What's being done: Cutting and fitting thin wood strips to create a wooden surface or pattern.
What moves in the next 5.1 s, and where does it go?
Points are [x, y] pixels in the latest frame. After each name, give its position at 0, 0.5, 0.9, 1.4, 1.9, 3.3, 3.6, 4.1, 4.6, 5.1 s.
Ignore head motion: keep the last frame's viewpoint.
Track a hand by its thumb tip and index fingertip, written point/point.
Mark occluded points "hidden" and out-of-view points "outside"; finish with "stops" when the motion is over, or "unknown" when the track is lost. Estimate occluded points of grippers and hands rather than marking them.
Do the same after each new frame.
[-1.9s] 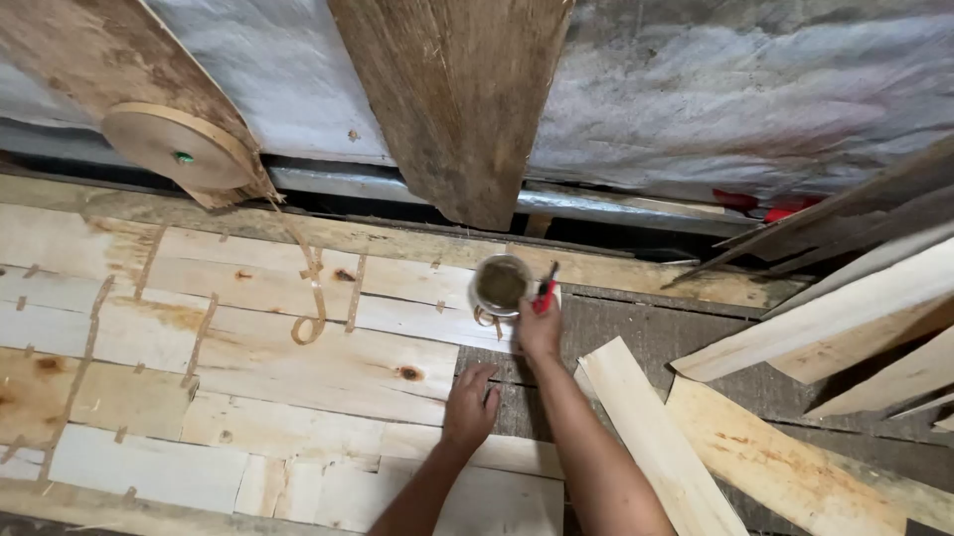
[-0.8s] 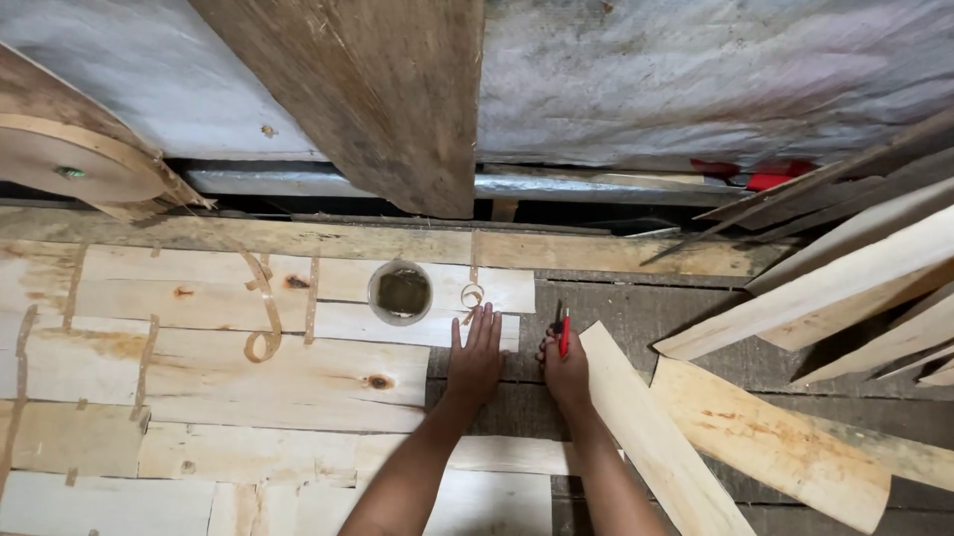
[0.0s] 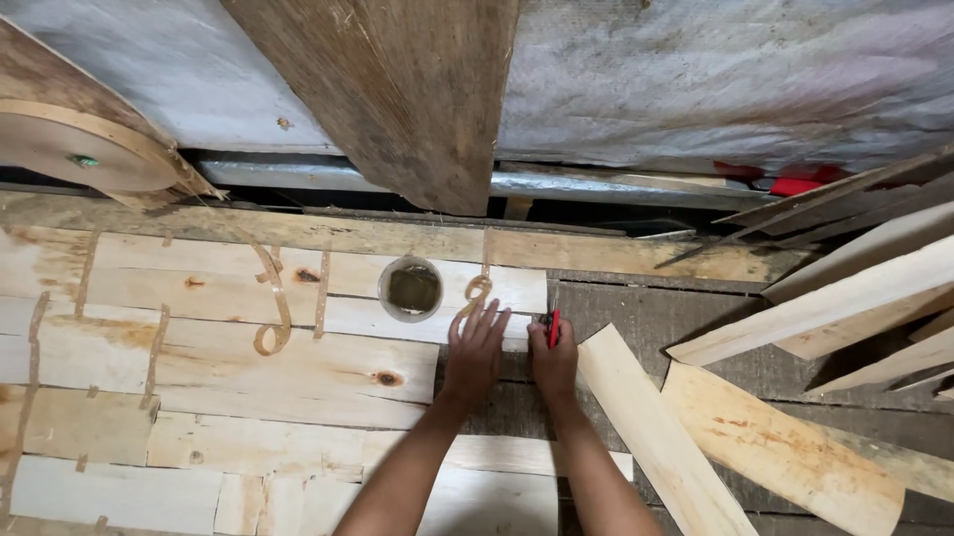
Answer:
red utility knife: [553, 328] [549, 334] [544, 360] [550, 367] [548, 379] [493, 425] [509, 414] [565, 356] [566, 325] [560, 312]
short curled piece of brown tape: [477, 289] [513, 338] [510, 364] [518, 377] [507, 387] [345, 417] [380, 403] stops
left hand: [497, 340]/[506, 309] [521, 385]/[530, 358] [517, 413]/[525, 382] [520, 431]/[531, 396] [514, 451]/[524, 417] [343, 434]/[335, 419] [347, 431]/[345, 410] [465, 372]/[462, 351] [509, 344]/[514, 310] [529, 356]/[512, 308]
right hand: [532, 325]/[542, 325] [527, 335]/[533, 329] [529, 362]/[529, 358] [530, 371]/[536, 363] [524, 382]/[530, 374] [472, 437]/[478, 435] [490, 426]/[494, 419] [544, 357]/[552, 356] [549, 328]/[559, 325] [550, 314]/[558, 305]

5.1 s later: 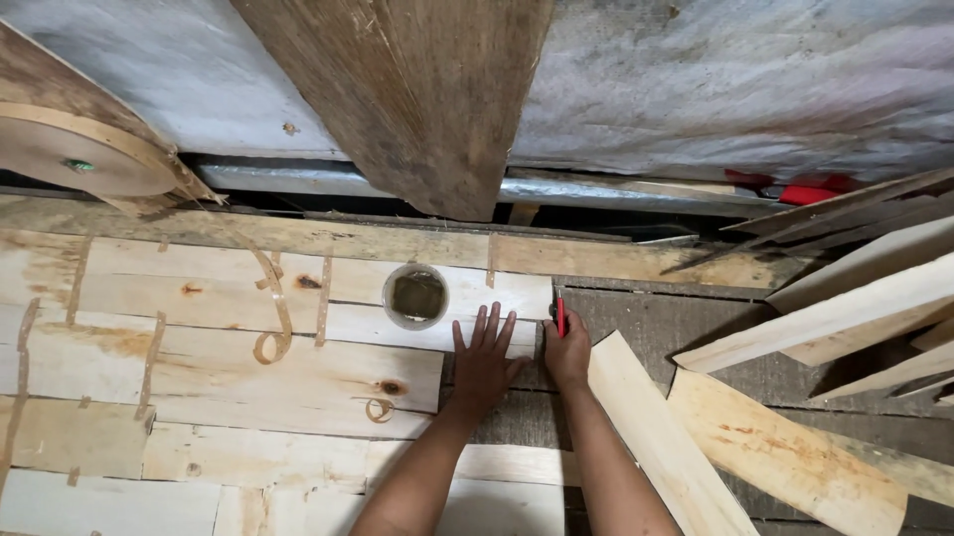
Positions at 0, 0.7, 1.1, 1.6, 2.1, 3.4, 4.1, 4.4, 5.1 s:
red utility knife: [559, 316] [559, 314] [581, 319] [549, 318] [542, 309] [540, 307] [538, 318] [536, 325] [538, 352]
left hand: [529, 361]/[511, 313] [529, 356]/[511, 310] [519, 345]/[519, 310] stops
right hand: [549, 318]/[558, 309] [546, 320]/[558, 308] [572, 321]/[566, 315] [546, 339]/[561, 305] [542, 328]/[553, 294] [539, 333]/[553, 294] [537, 344]/[548, 303] [536, 354]/[546, 314] [538, 373]/[550, 332]

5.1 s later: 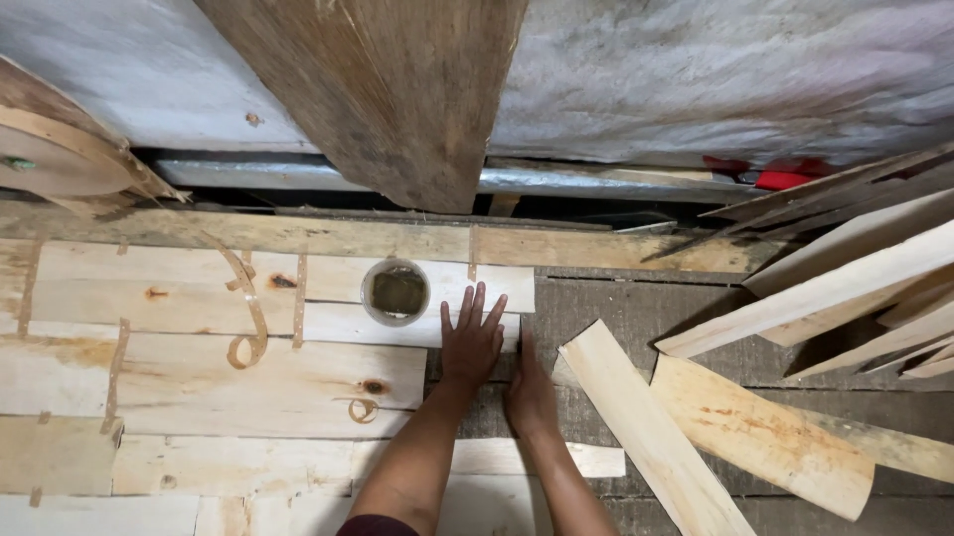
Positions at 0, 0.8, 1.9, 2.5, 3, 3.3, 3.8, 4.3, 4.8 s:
red utility knife: [520, 342] [521, 297] [518, 306] [518, 340] [523, 298] [522, 294] [518, 300] [518, 325] [520, 296]
right hand: [521, 362]/[532, 322] [521, 314]/[532, 283] [514, 336]/[531, 293] [520, 357]/[528, 325] [524, 321]/[532, 289] [524, 315]/[531, 281] [517, 323]/[528, 285] [522, 343]/[528, 312] [521, 316]/[530, 284]

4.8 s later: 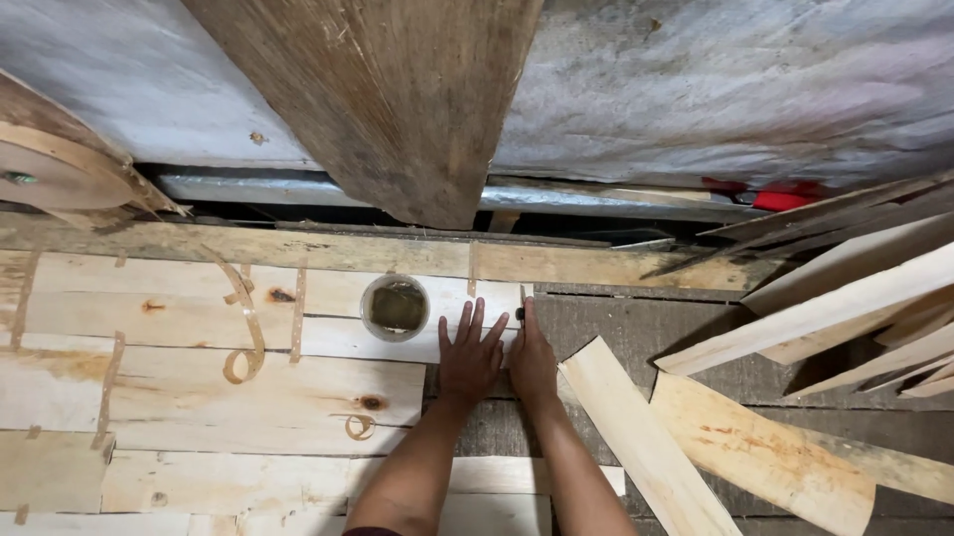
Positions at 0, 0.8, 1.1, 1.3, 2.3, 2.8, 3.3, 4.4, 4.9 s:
right hand: [521, 332]/[530, 299] [521, 327]/[530, 295] [519, 339]/[531, 300] [518, 348]/[532, 306] [523, 331]/[533, 298] [522, 322]/[530, 292] [523, 338]/[532, 300] [521, 349]/[529, 309] [518, 357]/[530, 316]

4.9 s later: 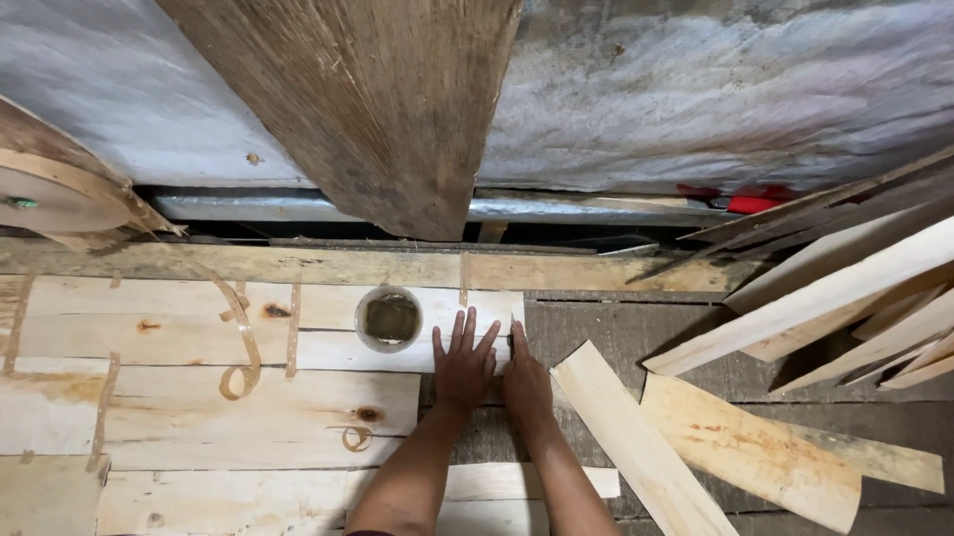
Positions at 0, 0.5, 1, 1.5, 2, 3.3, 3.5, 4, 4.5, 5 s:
red utility knife: [511, 333] [512, 353] [522, 392] hidden hidden hidden [532, 423] stops
right hand: [511, 364]/[520, 323] [513, 376]/[520, 338] [524, 409]/[533, 373] [511, 324]/[521, 311] [517, 321]/[527, 310] [511, 325]/[516, 322] [510, 319]/[514, 319] [542, 254]/[554, 241] [509, 302]/[525, 305] [511, 301]/[525, 308]

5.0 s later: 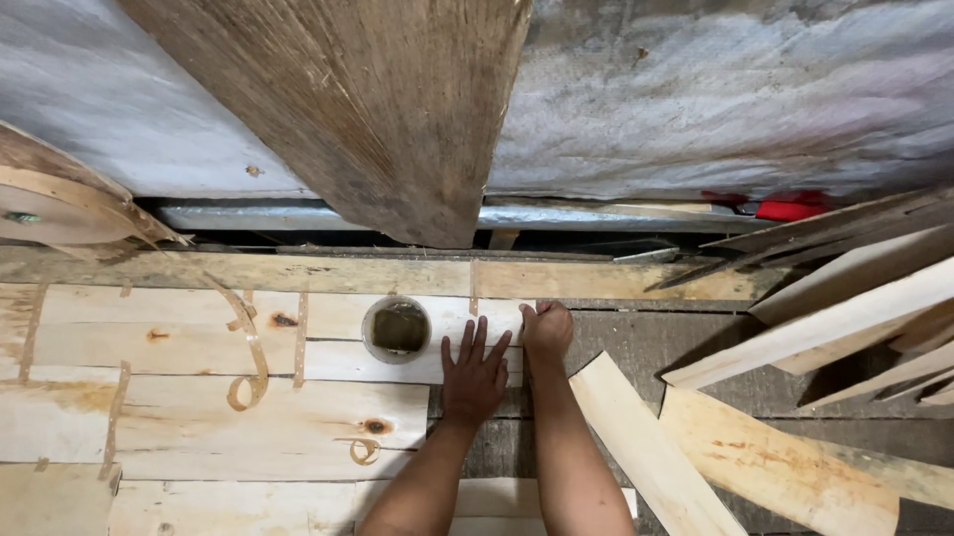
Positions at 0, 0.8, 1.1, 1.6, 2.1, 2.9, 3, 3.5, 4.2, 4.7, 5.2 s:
left hand: [502, 363]/[507, 330] [504, 366]/[509, 333] [505, 364]/[511, 333] [504, 366]/[509, 333] [505, 366]/[510, 333] [505, 365]/[510, 334] [505, 365]/[510, 333] [506, 366]/[512, 334] [507, 368]/[501, 340] [494, 424]/[496, 391] [420, 438]/[414, 403]
right hand: [523, 309]/[537, 316] [523, 308]/[534, 314] [551, 311]/[553, 315] [524, 319]/[540, 317] [540, 313]/[537, 312] [520, 310]/[527, 303] [526, 311]/[533, 298] [542, 281]/[545, 276] [534, 416]/[532, 398] [548, 451]/[562, 414] [551, 451]/[557, 416]

